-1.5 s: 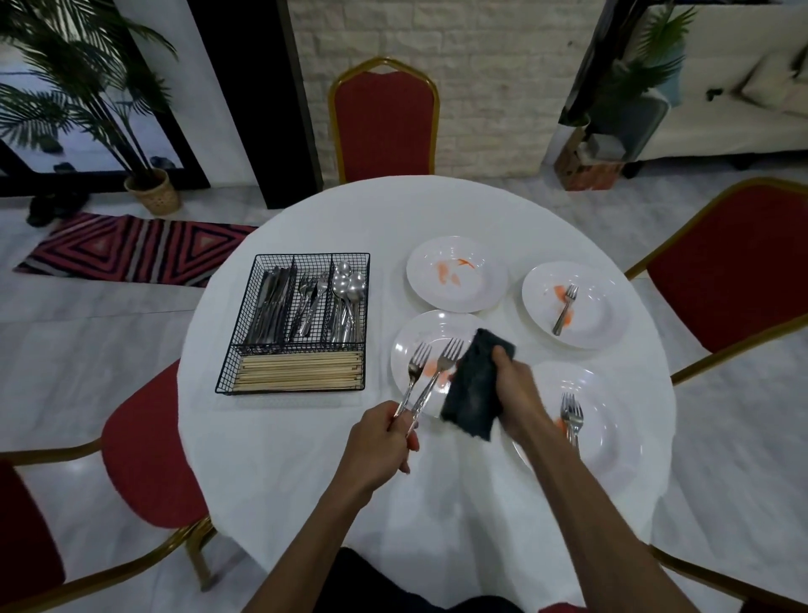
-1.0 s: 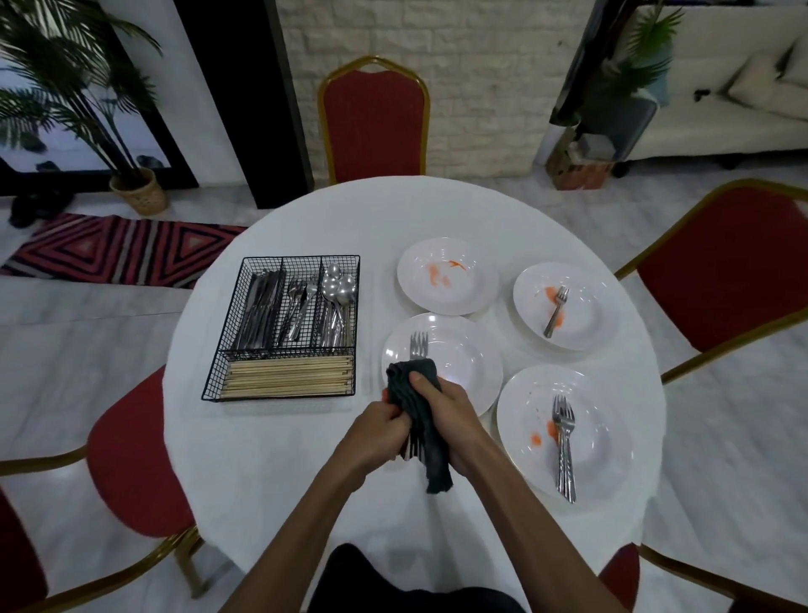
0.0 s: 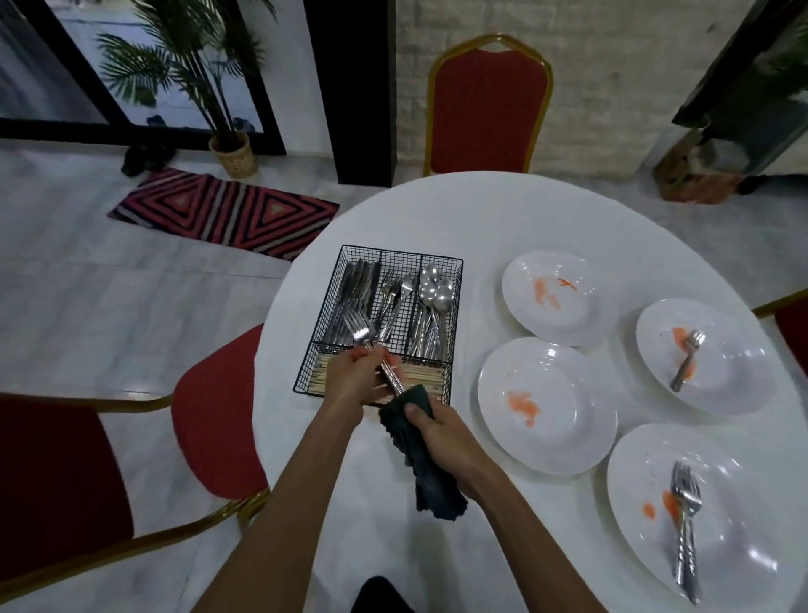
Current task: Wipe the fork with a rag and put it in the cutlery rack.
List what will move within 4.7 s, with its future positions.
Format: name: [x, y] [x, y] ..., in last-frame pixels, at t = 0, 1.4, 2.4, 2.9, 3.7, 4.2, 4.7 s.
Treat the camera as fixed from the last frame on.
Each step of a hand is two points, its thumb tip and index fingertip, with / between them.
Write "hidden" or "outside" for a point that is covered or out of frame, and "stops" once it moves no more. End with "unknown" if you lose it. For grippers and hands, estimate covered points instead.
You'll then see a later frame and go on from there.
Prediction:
dark green rag: [423, 452] [625, 536] outside [723, 534] [669, 527] [673, 539] [681, 558]
bunch of forks and knife: [686, 527] [686, 527] [735, 537] [757, 588] [697, 533] [695, 556] [696, 554]
left hand: [382, 351]/[388, 358] [601, 468]/[610, 467] [728, 563]/[721, 572] [730, 576]/outside [663, 550]/[671, 555] [665, 557]/[664, 575] [658, 543]/[654, 580]
right hand: [407, 405]/[394, 415] [641, 491]/[635, 491] outside [750, 504]/[723, 504] [715, 511]/[677, 498] [684, 514]/[674, 512] [715, 522]/[693, 537]

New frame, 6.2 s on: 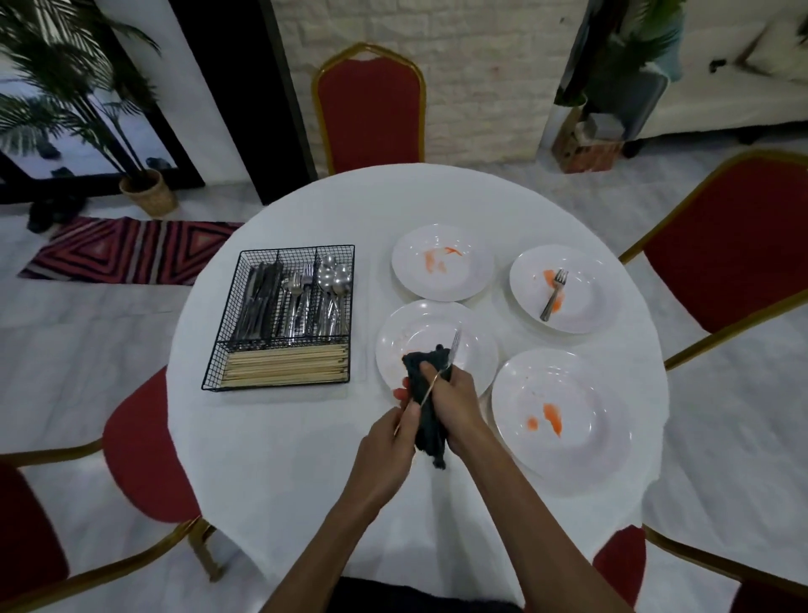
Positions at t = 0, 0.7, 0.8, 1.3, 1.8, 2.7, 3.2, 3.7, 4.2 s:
dark green rag: [427, 402] [331, 377] [319, 373] [337, 367] [360, 387] [359, 387] [429, 363] [564, 369] [619, 390]
bunch of forks and knife: [429, 384] [237, 310] [231, 298] [241, 299] [241, 294] hidden hidden hidden hidden
left hand: [416, 399]/[425, 436] [233, 322]/[252, 340] [223, 306]/[238, 322] [243, 323]/[240, 334] [243, 313]/[233, 314] [287, 309]/[273, 320] [405, 309]/[410, 307] [538, 298]/[533, 307] [568, 304]/[563, 311]
right hand: [427, 368]/[415, 367] [331, 335]/[324, 345] [320, 332]/[311, 340] [337, 325]/[331, 333] [361, 344]/[353, 352] [362, 344]/[356, 351] [434, 320]/[432, 337] [580, 333]/[560, 343] [651, 368]/[618, 366]

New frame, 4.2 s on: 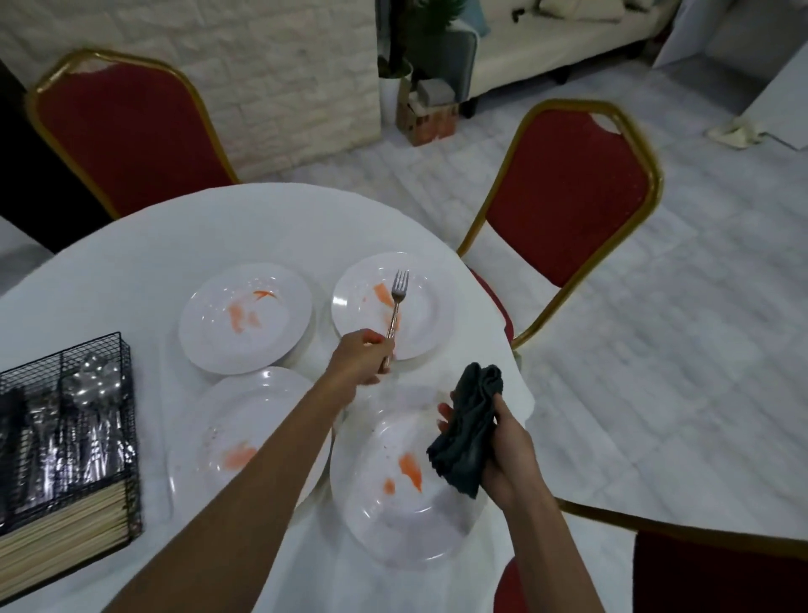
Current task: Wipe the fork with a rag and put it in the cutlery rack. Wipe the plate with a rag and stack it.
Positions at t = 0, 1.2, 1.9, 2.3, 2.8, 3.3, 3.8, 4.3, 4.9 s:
dark green rag: [467, 428] [226, 544] outside outside outside [202, 605] outside outside [151, 560]
single metal fork: [394, 319] [68, 599] outside outside hidden hidden hidden hidden hidden
large white plate: [250, 449] [250, 449] [250, 449] [250, 449] [250, 449] [250, 449] [226, 492] outside outside
left hand: [393, 339]/[392, 348] outside outside/[7, 565] outside outside [165, 553]/[182, 568] [174, 557]/[171, 536] outside outside
right hand: [492, 393]/[463, 395] [237, 488]/[219, 512] outside outside [69, 579]/[71, 600] [202, 544]/[197, 548] [269, 572]/[261, 582] outside [111, 610]/[131, 546]

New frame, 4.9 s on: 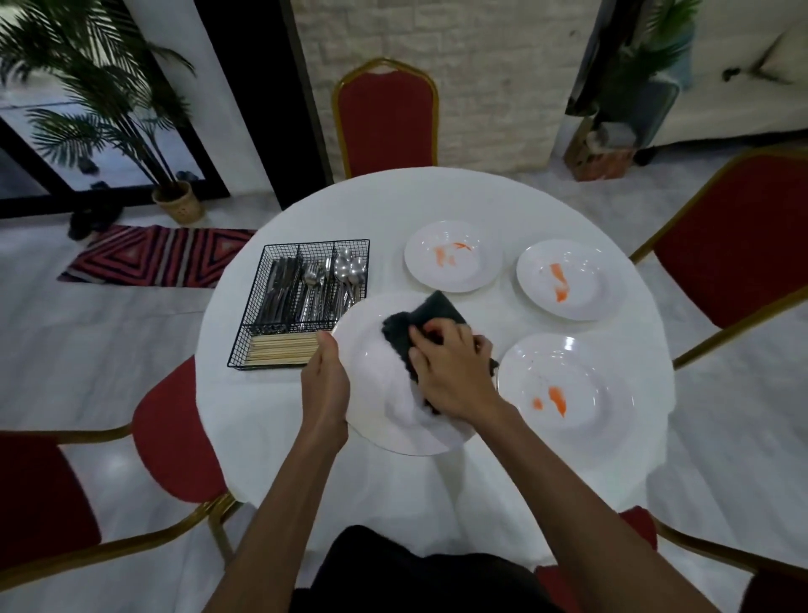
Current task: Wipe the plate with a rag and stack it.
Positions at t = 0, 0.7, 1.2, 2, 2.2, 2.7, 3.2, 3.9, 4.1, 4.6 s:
dark green rag: [429, 339] [425, 336] [431, 339] [393, 352] [428, 376] [403, 379] [398, 415] [398, 352] [429, 354] [455, 355]
large white plate: [407, 373] [413, 375] [398, 359] [419, 368] [386, 348] [373, 352] [373, 362] [365, 409] [367, 345] [399, 404]
left hand: [321, 330]/[344, 338] [319, 317]/[354, 324] [311, 300]/[343, 314] [336, 307]/[369, 328] [301, 298]/[333, 311] [287, 299]/[326, 329] [283, 308]/[320, 316] [365, 312]/[373, 337] [296, 266]/[325, 290] [372, 298]/[388, 312]
right hand: [415, 349]/[411, 333] [416, 352]/[414, 323] [419, 356]/[426, 323] [379, 367]/[382, 330] [414, 394]/[421, 370] [409, 402]/[412, 368] [412, 405]/[419, 395] [362, 356]/[389, 334] [407, 327]/[420, 323] [422, 349]/[428, 332]

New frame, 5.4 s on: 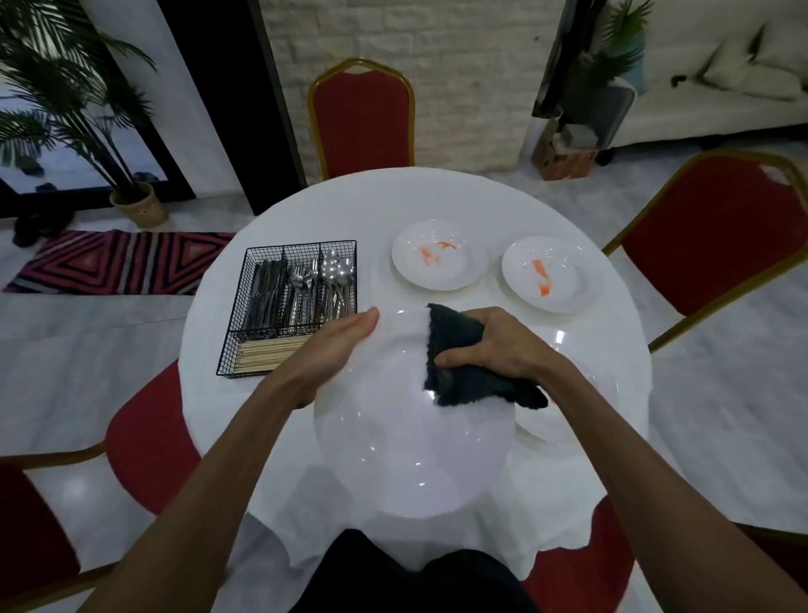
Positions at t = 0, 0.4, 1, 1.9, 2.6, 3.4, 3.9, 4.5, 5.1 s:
dark green rag: [472, 361] [432, 405] [462, 414] [433, 387] [451, 384] [454, 450] [443, 469] [462, 443] [576, 467]
large white plate: [414, 412] [402, 339] [414, 363] [388, 348] [408, 423] [374, 430] [373, 446] stops
left hand: [380, 314]/[392, 325] [315, 324]/[346, 333] [334, 338]/[360, 338] [310, 331]/[330, 325] [361, 338]/[371, 361] [297, 425]/[314, 429] [309, 435]/[319, 441] [342, 419]/[335, 408] [511, 394]/[506, 411]
right hand: [437, 363]/[446, 348] [418, 380]/[420, 385] [452, 415]/[447, 381] [426, 362]/[434, 371] [430, 365]/[458, 374] [468, 416]/[455, 440] [447, 442]/[453, 452] [469, 416]/[482, 427] [602, 435]/[582, 445]

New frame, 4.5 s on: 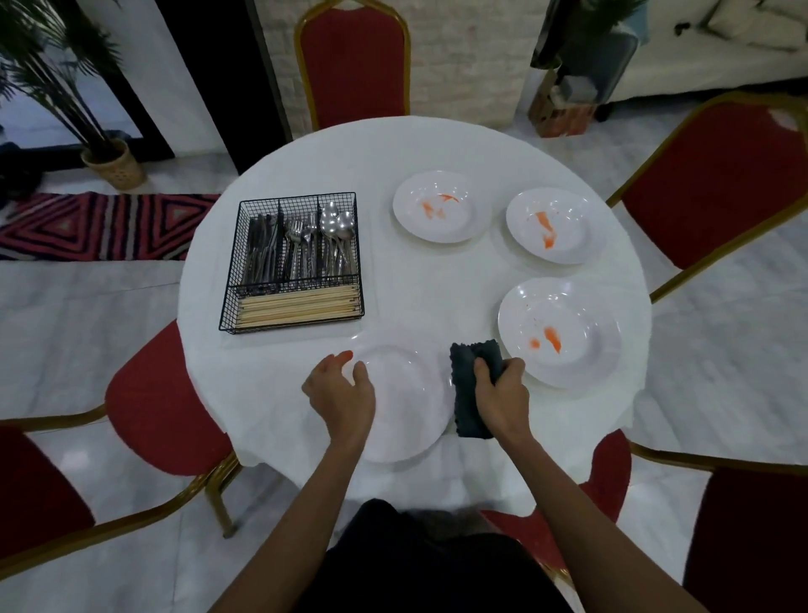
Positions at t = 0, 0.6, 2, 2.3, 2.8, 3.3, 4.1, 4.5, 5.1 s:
dark green rag: [475, 387] [587, 405] [571, 380] [537, 312] [524, 331] [544, 379] [546, 344] [584, 310] [584, 311]
large white plate: [559, 332] [554, 331] [545, 351] [559, 349] [556, 353] [536, 333] [569, 369] [549, 377] [537, 390]
left hand: [356, 364]/[349, 355] [521, 341]/[516, 358] [479, 293]/[494, 328] [492, 291]/[499, 331] [492, 284]/[513, 321] [472, 273]/[484, 314] [513, 292]/[513, 311] [536, 278]/[539, 290] [544, 278]/[560, 304]
right hand: [483, 360]/[494, 371] [614, 375]/[593, 386] [562, 390]/[539, 384] [550, 333]/[540, 293] [529, 327]/[516, 316] [562, 388]/[529, 377] [557, 349]/[548, 329] [577, 295]/[571, 269] [566, 298]/[552, 279]

